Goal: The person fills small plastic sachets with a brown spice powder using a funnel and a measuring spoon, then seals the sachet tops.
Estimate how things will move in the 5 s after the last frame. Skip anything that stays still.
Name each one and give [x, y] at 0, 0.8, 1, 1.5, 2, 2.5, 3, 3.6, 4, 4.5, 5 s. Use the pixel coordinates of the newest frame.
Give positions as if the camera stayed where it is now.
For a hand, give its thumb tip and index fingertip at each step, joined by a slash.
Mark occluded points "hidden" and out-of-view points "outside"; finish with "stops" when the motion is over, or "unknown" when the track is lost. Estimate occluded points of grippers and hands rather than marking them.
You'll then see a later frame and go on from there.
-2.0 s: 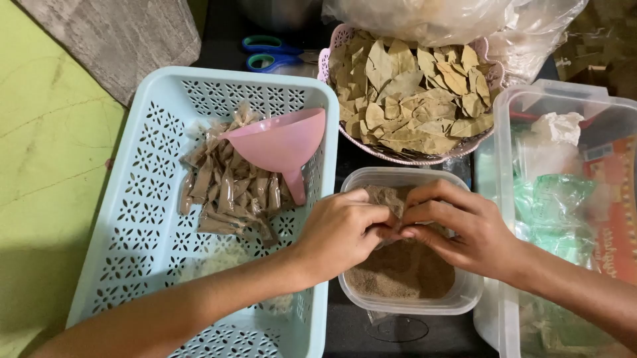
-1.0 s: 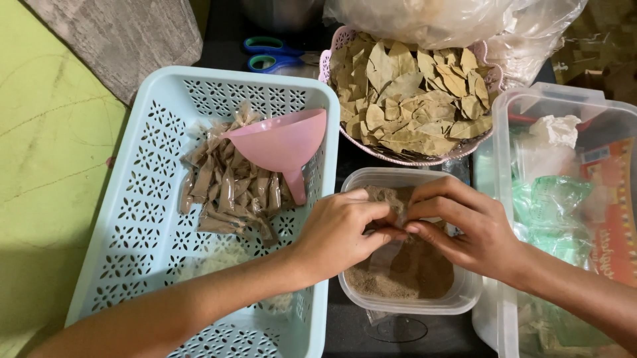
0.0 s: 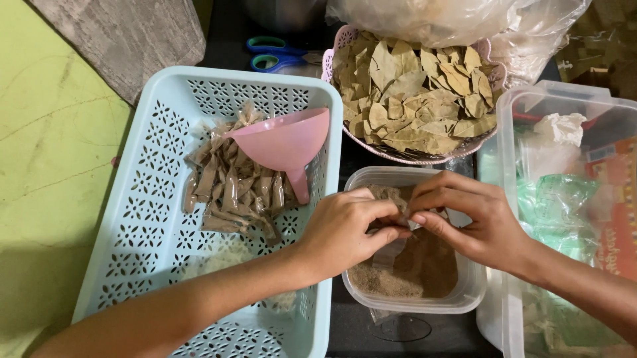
pink plastic funnel: [285, 143] [285, 143] [285, 143] [287, 120] [454, 116] [502, 124] [494, 136] [501, 132] [497, 136] [481, 153] [496, 132]
small clear plastic sachet: [406, 223] [390, 245] [390, 246] [387, 248] [385, 250] [390, 243] [395, 238] [395, 238] [401, 230] [393, 223] [370, 210]
left hand: [399, 233]/[398, 226] [411, 241]/[404, 229] [411, 240]/[405, 230] [404, 237]/[401, 230] [410, 240]/[406, 230] [405, 241]/[398, 228] [406, 241]/[394, 227] [407, 237]/[410, 222] [412, 227]/[410, 215] [415, 230]/[416, 215] [405, 202]/[410, 188]
right hand: [412, 210]/[407, 210] [382, 182]/[379, 173] [331, 161]/[319, 130] [327, 145]/[326, 123] [495, 165]/[523, 137] [556, 152]/[582, 125] [551, 159]/[571, 134] [548, 171]/[575, 136] [546, 181]/[581, 140] [539, 209]/[565, 183] [563, 203]/[589, 175]

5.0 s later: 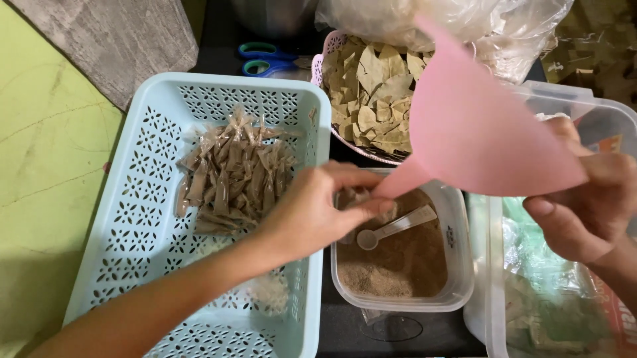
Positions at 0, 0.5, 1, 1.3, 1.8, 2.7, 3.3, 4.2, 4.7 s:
pink plastic funnel: [478, 134] [370, 163] [325, 240] stops
small measuring spoon: [395, 227] [395, 227] [395, 227] [398, 222] [398, 231] [402, 232] [405, 232] [398, 199] [417, 202]
left hand: [390, 206]/[395, 191] [315, 201]/[317, 172] [303, 219]/[304, 229] [308, 218]/[310, 227] [313, 226]/[313, 232] [323, 230]/[323, 231] [329, 232]/[330, 228] [335, 236]/[337, 224] [338, 237]/[342, 223]
right hand: [545, 204]/[568, 176] [412, 219]/[409, 219] [434, 191]/[418, 193] [409, 219]/[389, 208] [398, 231]/[399, 225] [420, 275]/[392, 263] [444, 247]/[418, 236] [420, 213]/[406, 200] [424, 217]/[414, 199]

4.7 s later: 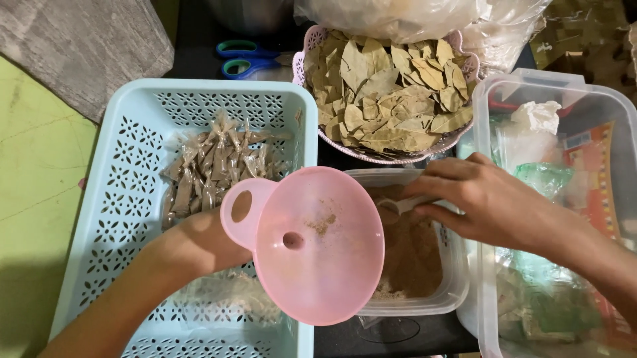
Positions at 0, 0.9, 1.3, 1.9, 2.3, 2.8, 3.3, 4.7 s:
small measuring spoon: [408, 204] [390, 208] [322, 223] [334, 221] [333, 240] [411, 164] [411, 192] [422, 193]
left hand: [328, 244]/[333, 226] [325, 246]/[338, 220] [327, 244]/[342, 215] [326, 246]/[348, 212] [322, 249]/[351, 209] [311, 249]/[348, 206] [303, 244]/[306, 203] [302, 247]/[307, 209]
right hand: [418, 215]/[407, 196] [409, 216]/[386, 198] [344, 215]/[327, 212] [351, 226]/[337, 220] [356, 247]/[334, 238] [441, 159]/[430, 155] [424, 195]/[420, 192] [436, 200]/[420, 187]

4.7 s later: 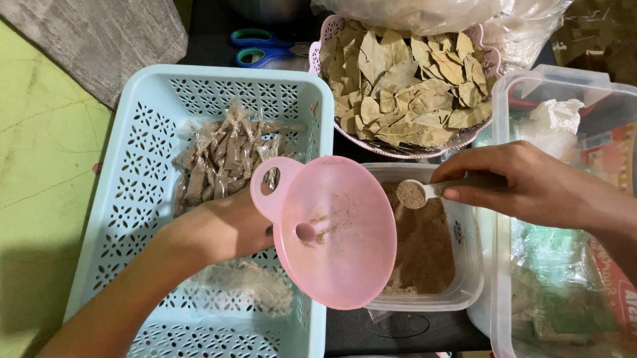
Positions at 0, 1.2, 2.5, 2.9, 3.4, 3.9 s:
small measuring spoon: [436, 189] [336, 218] [348, 211] [406, 164] [412, 198] [415, 221]
left hand: [315, 239]/[319, 201] [308, 241]/[315, 207] [307, 240]/[316, 210] [307, 243]/[318, 212] [306, 246]/[316, 217] [303, 247]/[315, 220]
right hand: [451, 197]/[433, 183] [365, 225]/[343, 211] [383, 225]/[357, 215] [461, 175]/[424, 157] [389, 208]/[398, 213] [431, 219]/[414, 212]

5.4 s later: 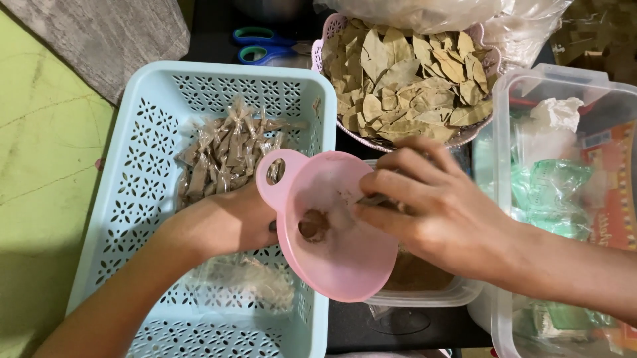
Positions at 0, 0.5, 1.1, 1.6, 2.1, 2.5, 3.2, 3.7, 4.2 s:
pink plastic funnel: [332, 227] [332, 229] [333, 228] [333, 227] [333, 225] [328, 210] [367, 92] [391, 154] [415, 152]
small measuring spoon: [364, 204] [337, 208] [350, 192] [351, 210] [370, 185] [415, 197] [409, 208] hidden hidden
small clear plastic sachet: hidden hidden hidden hidden hidden hidden [361, 215] [389, 234] [379, 228]
left hand: [302, 239]/[312, 219] [302, 239]/[312, 221] [301, 239]/[311, 222] [297, 238]/[307, 224] [330, 207]/[340, 207] [317, 250]/[343, 203] [384, 207]/[374, 219] [399, 207]/[401, 165] [293, 183]/[297, 160]
right hand: [370, 221]/[355, 207] [349, 215]/[342, 211] [361, 198]/[346, 186] [377, 227]/[351, 210] [425, 183]/[374, 184] [463, 204]/[414, 191] [404, 220]/[386, 189] [412, 221]/[398, 193] [424, 219]/[408, 198]

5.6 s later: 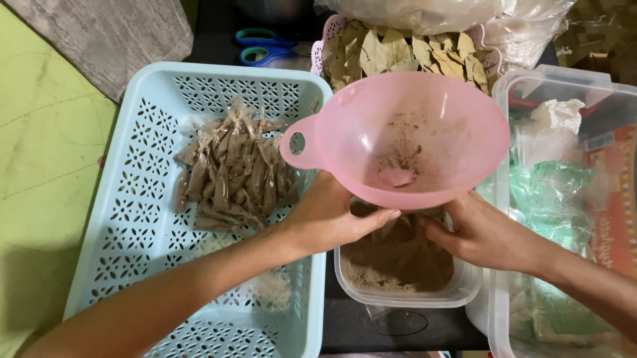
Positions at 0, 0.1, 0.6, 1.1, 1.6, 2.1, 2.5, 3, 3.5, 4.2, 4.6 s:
pink plastic funnel: [408, 142] [416, 146] [430, 141] [423, 131] [415, 131] [422, 131] [431, 141] [463, 144] [443, 164] [429, 210] [429, 210]
small clear plastic sachet: [382, 229] [382, 230] [380, 229] [382, 231] [386, 231] [381, 231] [375, 233] [364, 226] [380, 209] [374, 222] [387, 223]
left hand: [400, 214]/[409, 175] [399, 212]/[414, 183] [397, 216]/[390, 208] [398, 211]/[400, 191] [399, 210]/[390, 202] [399, 213]/[397, 195] [394, 217]/[402, 202] [385, 204]/[406, 184] [388, 194]/[385, 159] [404, 198]/[396, 176] [409, 203]/[413, 185]
right hand: [423, 224]/[405, 205] [424, 229]/[418, 227] [425, 225]/[413, 213] [421, 229]/[398, 190] [420, 234]/[401, 178] [420, 226]/[398, 180] [488, 179]/[538, 115] [479, 209]/[521, 183] [444, 204]/[464, 197] [425, 220]/[424, 181] [413, 196]/[407, 184]

